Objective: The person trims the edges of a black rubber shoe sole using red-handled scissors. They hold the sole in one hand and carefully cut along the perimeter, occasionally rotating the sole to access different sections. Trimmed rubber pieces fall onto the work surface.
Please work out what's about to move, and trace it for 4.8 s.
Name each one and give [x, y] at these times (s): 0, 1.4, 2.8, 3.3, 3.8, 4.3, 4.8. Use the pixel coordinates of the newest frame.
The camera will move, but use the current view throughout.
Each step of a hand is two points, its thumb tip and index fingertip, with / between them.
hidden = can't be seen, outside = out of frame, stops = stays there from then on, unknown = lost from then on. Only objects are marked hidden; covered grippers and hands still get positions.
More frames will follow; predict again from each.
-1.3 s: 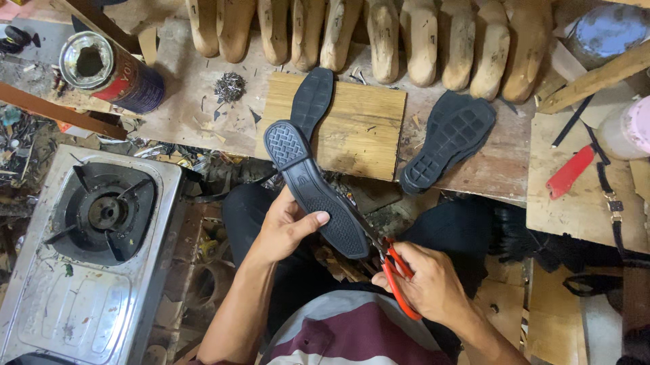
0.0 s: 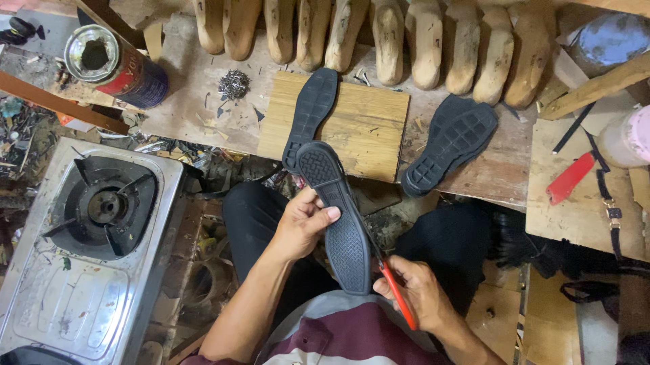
red-handled scissors: [385, 267] [388, 250] [391, 249] [404, 257] [397, 249] [411, 264] [416, 245]
black rubber shoe sole: [338, 216] [350, 224] [339, 224] [329, 218] [338, 224] [333, 223] [319, 209]
left hand: [337, 213]/[341, 188] [349, 218]/[355, 193] [336, 218]/[347, 197] [326, 219]/[340, 199] [336, 230]/[349, 208] [327, 230]/[344, 206] [322, 201]/[328, 169]
right hand: [375, 284]/[385, 282] [383, 266]/[372, 263] [377, 268]/[397, 253] [393, 281]/[409, 259] [382, 277]/[400, 242] [406, 293]/[423, 269] [411, 267]/[418, 258]

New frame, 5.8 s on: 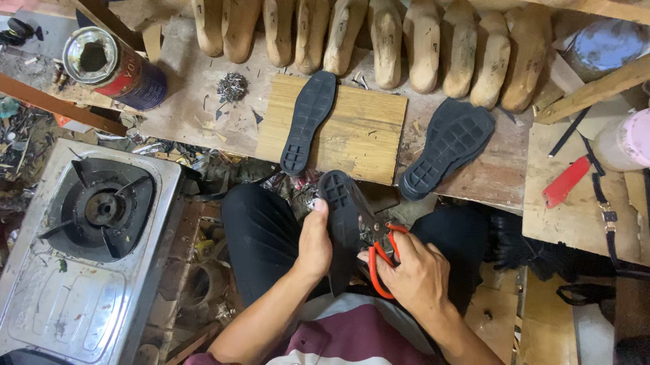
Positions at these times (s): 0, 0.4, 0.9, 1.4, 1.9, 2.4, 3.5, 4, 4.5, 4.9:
red-handled scissors: [378, 241] [382, 238] [391, 235] [395, 242] [415, 241] [387, 251] [364, 251] [371, 261] [371, 268] [388, 247]
black rubber shoe sole: [343, 229] [341, 235] [321, 242] [311, 257] [309, 261] [300, 120] [320, 105] stops
black rubber shoe sole: [448, 149] [448, 149] [448, 149] [448, 149] [448, 149] [448, 149] [448, 149] [451, 140] [408, 193] [322, 149]
left hand: [318, 200]/[353, 210] [325, 204]/[356, 214] [316, 198]/[347, 211] [320, 211]/[349, 222] [319, 223]/[347, 210] [306, 160]/[281, 140] [342, 171]/[325, 143] [438, 185]/[417, 158] [384, 232]/[404, 208] [344, 185]/[338, 149]
right hand: [364, 255]/[390, 235] [368, 254]/[392, 236] [378, 261]/[404, 237] [388, 272]/[406, 243] [413, 269]/[425, 239] [382, 261]/[394, 252] [360, 255]/[374, 248] [362, 252]/[373, 244] [359, 254]/[368, 239] [373, 254]/[379, 252]

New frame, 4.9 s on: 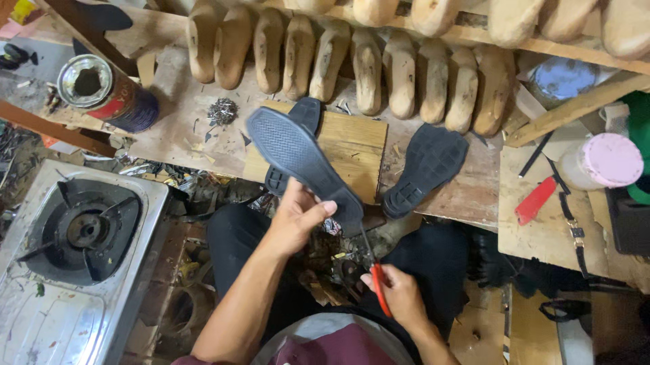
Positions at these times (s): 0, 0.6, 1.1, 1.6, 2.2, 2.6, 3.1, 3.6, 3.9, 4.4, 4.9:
red-handled scissors: [375, 267] [383, 265] [379, 275] [380, 278] [375, 282] [377, 283] [372, 281] [371, 278] [371, 279] [374, 279] [376, 283]
black rubber shoe sole: [308, 170] [293, 172] [292, 182] [299, 191] [298, 193] [298, 193] [319, 207] [309, 202] [317, 207] [334, 224] [331, 221]
left hand: [329, 205]/[324, 171] [313, 201]/[300, 169] [313, 213]/[303, 182] [308, 207]/[307, 193] [310, 216]/[307, 196] [313, 218]/[309, 197] [327, 235]/[325, 203] [322, 220]/[319, 199] [327, 224]/[326, 203] [340, 239]/[341, 216] [339, 239]/[340, 216]
right hand: [360, 274]/[366, 272] [368, 282]/[384, 267] [367, 295]/[381, 281] [371, 301]/[384, 286] [362, 305]/[377, 290] [364, 304]/[378, 289] [357, 299]/[373, 283] [360, 299]/[375, 286] [361, 292]/[368, 286] [360, 295]/[374, 284] [364, 299]/[367, 285]

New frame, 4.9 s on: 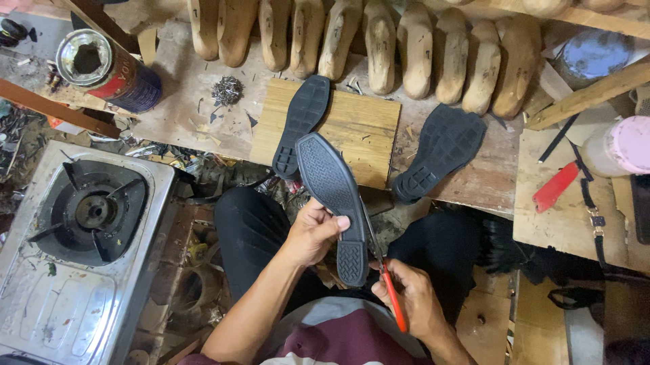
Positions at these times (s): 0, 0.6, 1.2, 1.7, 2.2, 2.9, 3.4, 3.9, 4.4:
red-handled scissors: [384, 268] [393, 262] [386, 249] [387, 256] [383, 249] [386, 252] [392, 265] [391, 264] [402, 255]
black rubber shoe sole: [339, 205] [353, 213] [352, 212] [345, 216] [348, 218] [346, 223] [326, 214] [329, 230] [331, 233]
left hand: [347, 223]/[349, 200] [348, 233]/[357, 208] [343, 212]/[348, 193] [335, 213]/[342, 192] [339, 218]/[348, 200] [338, 224]/[348, 206] [320, 208]/[330, 194] [329, 227]/[341, 213] [329, 230]/[341, 217]
right hand: [372, 283]/[375, 270] [381, 273]/[383, 265] [368, 265]/[388, 253] [372, 271]/[385, 262] [366, 267]/[383, 250] [371, 268]/[389, 257] [386, 287]/[385, 269] [378, 287]/[396, 270] [395, 275]/[399, 263]

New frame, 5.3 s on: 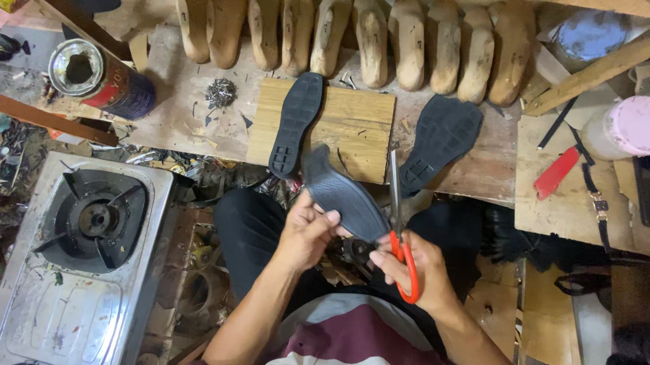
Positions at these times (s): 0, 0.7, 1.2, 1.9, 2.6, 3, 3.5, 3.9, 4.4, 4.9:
red-handled scissors: [398, 235] [383, 255] [387, 258] [385, 255] [392, 259] [384, 262] [392, 257] [383, 259] [371, 252] [373, 252]
black rubber shoe sole: [342, 199] [308, 184] [308, 182] [316, 188] [314, 189] [334, 209] [339, 213] [324, 218] [345, 243] [345, 243]
left hand: [336, 213]/[336, 186] [312, 205]/[307, 174] [313, 208]/[309, 176] [320, 217]/[320, 183] [303, 196]/[304, 171] [325, 213]/[328, 183] [334, 216]/[333, 187] [314, 191]/[312, 175] [337, 216]/[339, 191] [338, 217]/[338, 196]
right hand: [379, 260]/[381, 244] [369, 276]/[388, 262] [375, 281]/[394, 268] [377, 275]/[389, 265] [385, 277]/[389, 264] [374, 281]/[386, 273] [383, 279]/[376, 282] [373, 277]/[371, 273] [363, 261]/[374, 252] [364, 264]/[377, 250]

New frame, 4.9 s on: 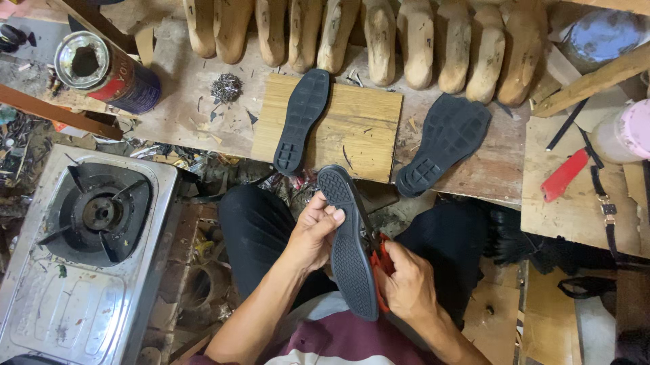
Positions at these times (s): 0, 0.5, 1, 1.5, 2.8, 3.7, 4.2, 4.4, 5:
red-handled scissors: [376, 251] [384, 255] [374, 246] [387, 252] [399, 263] [385, 249] [396, 234] [395, 232] [389, 252]
black rubber shoe sole: [348, 241] [331, 208] [350, 222] [337, 224] [331, 227] [339, 220] [327, 239] [332, 244] [294, 116]
left hand: [342, 215]/[342, 194] [318, 194]/[326, 183] [336, 212]/[342, 197] [330, 219]/[339, 199] [327, 233]/[338, 213] [335, 199]/[346, 191] [319, 188]/[350, 204] [328, 194]/[358, 212] [289, 155]/[255, 123]
right hand: [367, 263]/[380, 249] [379, 273]/[384, 262] [358, 259]/[377, 246] [372, 273]/[393, 254] [391, 291]/[409, 266] [372, 263]/[391, 256] [383, 254]/[408, 233] [385, 253]/[408, 234] [377, 264]/[399, 258]

